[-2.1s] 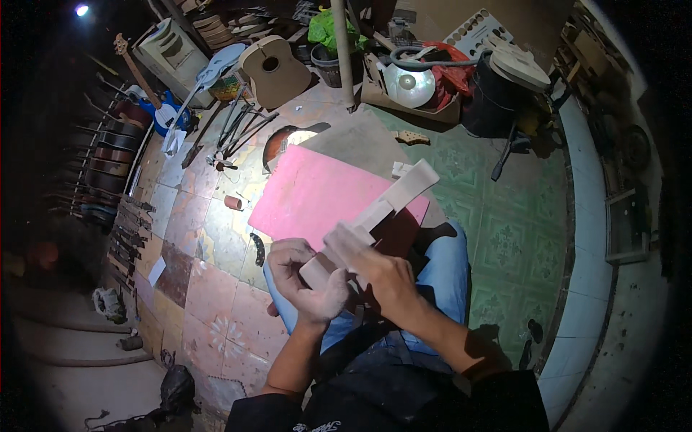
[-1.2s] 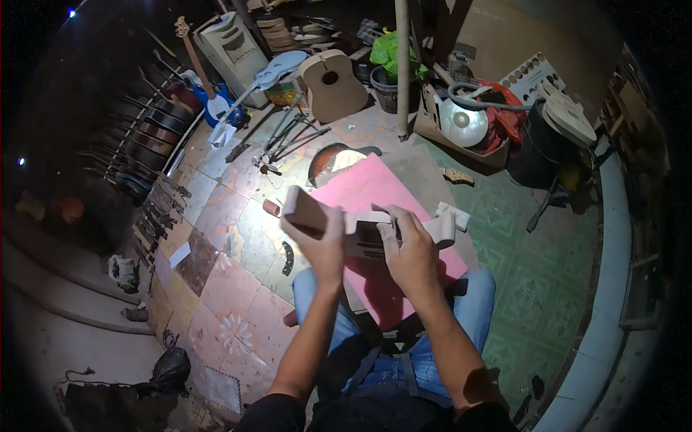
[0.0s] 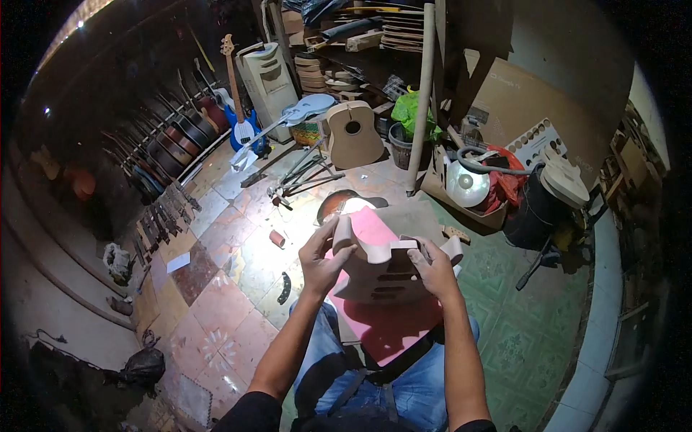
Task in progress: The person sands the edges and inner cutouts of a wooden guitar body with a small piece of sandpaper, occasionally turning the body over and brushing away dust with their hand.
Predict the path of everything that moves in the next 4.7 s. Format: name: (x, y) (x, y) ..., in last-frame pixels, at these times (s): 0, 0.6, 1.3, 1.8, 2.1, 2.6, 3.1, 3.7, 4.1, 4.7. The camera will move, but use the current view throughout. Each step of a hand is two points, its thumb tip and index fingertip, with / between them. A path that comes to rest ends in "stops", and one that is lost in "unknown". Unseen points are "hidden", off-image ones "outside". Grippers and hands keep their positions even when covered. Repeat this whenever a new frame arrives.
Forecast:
unfinished wooden electric guitar body: (381, 270) (402, 276) (420, 282) (409, 290) (412, 272) (415, 278) (412, 275) (390, 268) stops
small piece of sandpaper: (423, 249) (373, 258) (396, 278) (396, 295) (400, 272) (394, 291) (402, 263) (410, 228) (408, 221) (419, 236)
left hand: (349, 248)/(331, 218) (349, 260)/(356, 255) (369, 276)/(384, 275) (365, 280)/(371, 279) (392, 274)/(373, 262) (394, 258)/(378, 250) (396, 245)/(379, 237) (377, 233)/(359, 215) (366, 279)/(350, 261) (381, 256)/(363, 237)
right hand: (408, 252)/(407, 243) (386, 297)/(373, 255) (403, 311)/(387, 279) (394, 322)/(387, 282) (408, 316)/(398, 279) (393, 314)/(392, 284) (386, 307)/(385, 298) (411, 245)/(417, 232) (405, 231)/(413, 221) (411, 241)/(414, 224)

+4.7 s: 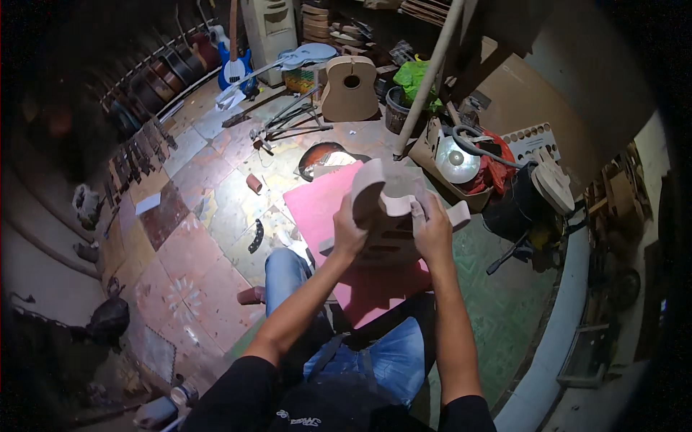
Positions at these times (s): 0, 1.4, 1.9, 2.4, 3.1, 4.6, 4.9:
unfinished wooden electric guitar body: (387, 225) (420, 226) (398, 242) (431, 247) (427, 246) (415, 242) (408, 246)
small piece of sandpaper: (422, 201) (473, 221) (478, 231) hidden hidden (471, 240) (474, 248)
left hand: (377, 214)/(360, 192) (421, 222)/(418, 199) (463, 220)/(466, 182) (376, 266)/(367, 236) (387, 281)/(371, 246) (410, 284)/(394, 241) (364, 280)/(341, 248)
right hand: (413, 204)/(418, 188) (467, 217)/(467, 204) (474, 225)/(474, 214) (483, 242)/(484, 230) (485, 241)/(492, 227) (463, 239)/(465, 225) (466, 241)/(471, 226)

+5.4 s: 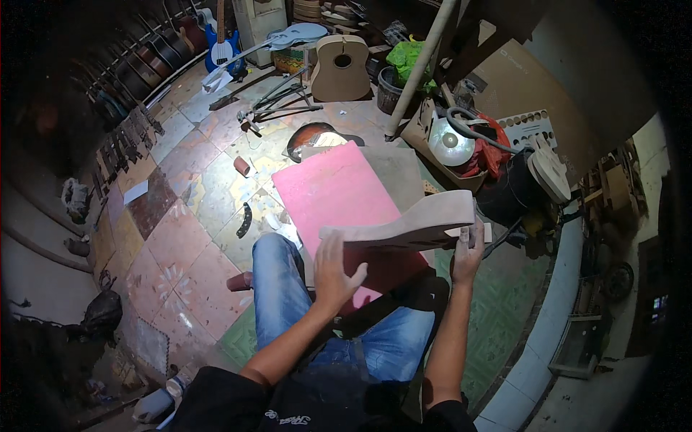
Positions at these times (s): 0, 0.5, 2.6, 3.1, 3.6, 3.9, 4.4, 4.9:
unfinished wooden electric guitar body: (398, 231) (410, 234) (422, 242) (450, 223) (415, 218) (400, 221) (385, 234) (381, 227)
small piece of sandpaper: (471, 234) (476, 247) (455, 212) (474, 228) (483, 236) (416, 222) (444, 191) (418, 207)
left hand: (363, 267)/(338, 234) (365, 271)/(339, 235) (427, 261)/(428, 211) (462, 248)/(461, 211) (424, 232)/(422, 190) (391, 239)/(382, 189) (371, 253)/(373, 214) (363, 236)/(367, 206)
right hand: (463, 226)/(467, 211) (465, 236)/(467, 222) (452, 226)/(455, 207) (470, 264)/(468, 222) (479, 274)/(473, 238) (415, 254)/(409, 214) (444, 221)/(438, 197) (418, 236)/(414, 211)

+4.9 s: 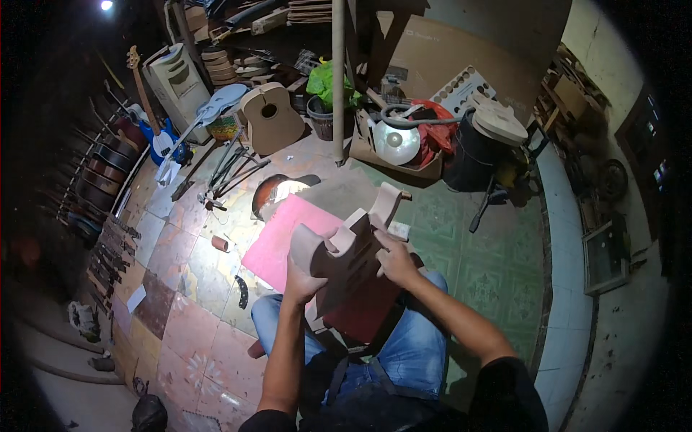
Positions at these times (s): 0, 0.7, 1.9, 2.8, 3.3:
unfinished wooden electric guitar body: (344, 259) (354, 261) (356, 263) (295, 254) (293, 290)
small piece of sandpaper: (377, 224) (391, 219) (392, 228) (411, 276) hidden
left hand: (331, 274)/(324, 246) (332, 273)/(322, 237) (328, 279)/(318, 240) (273, 274)/(278, 271) (260, 299)/(270, 290)
right hand: (388, 250)/(376, 228) (394, 244)/(387, 223) (396, 256)/(382, 232) (423, 272)/(415, 269) (362, 297)/(355, 288)

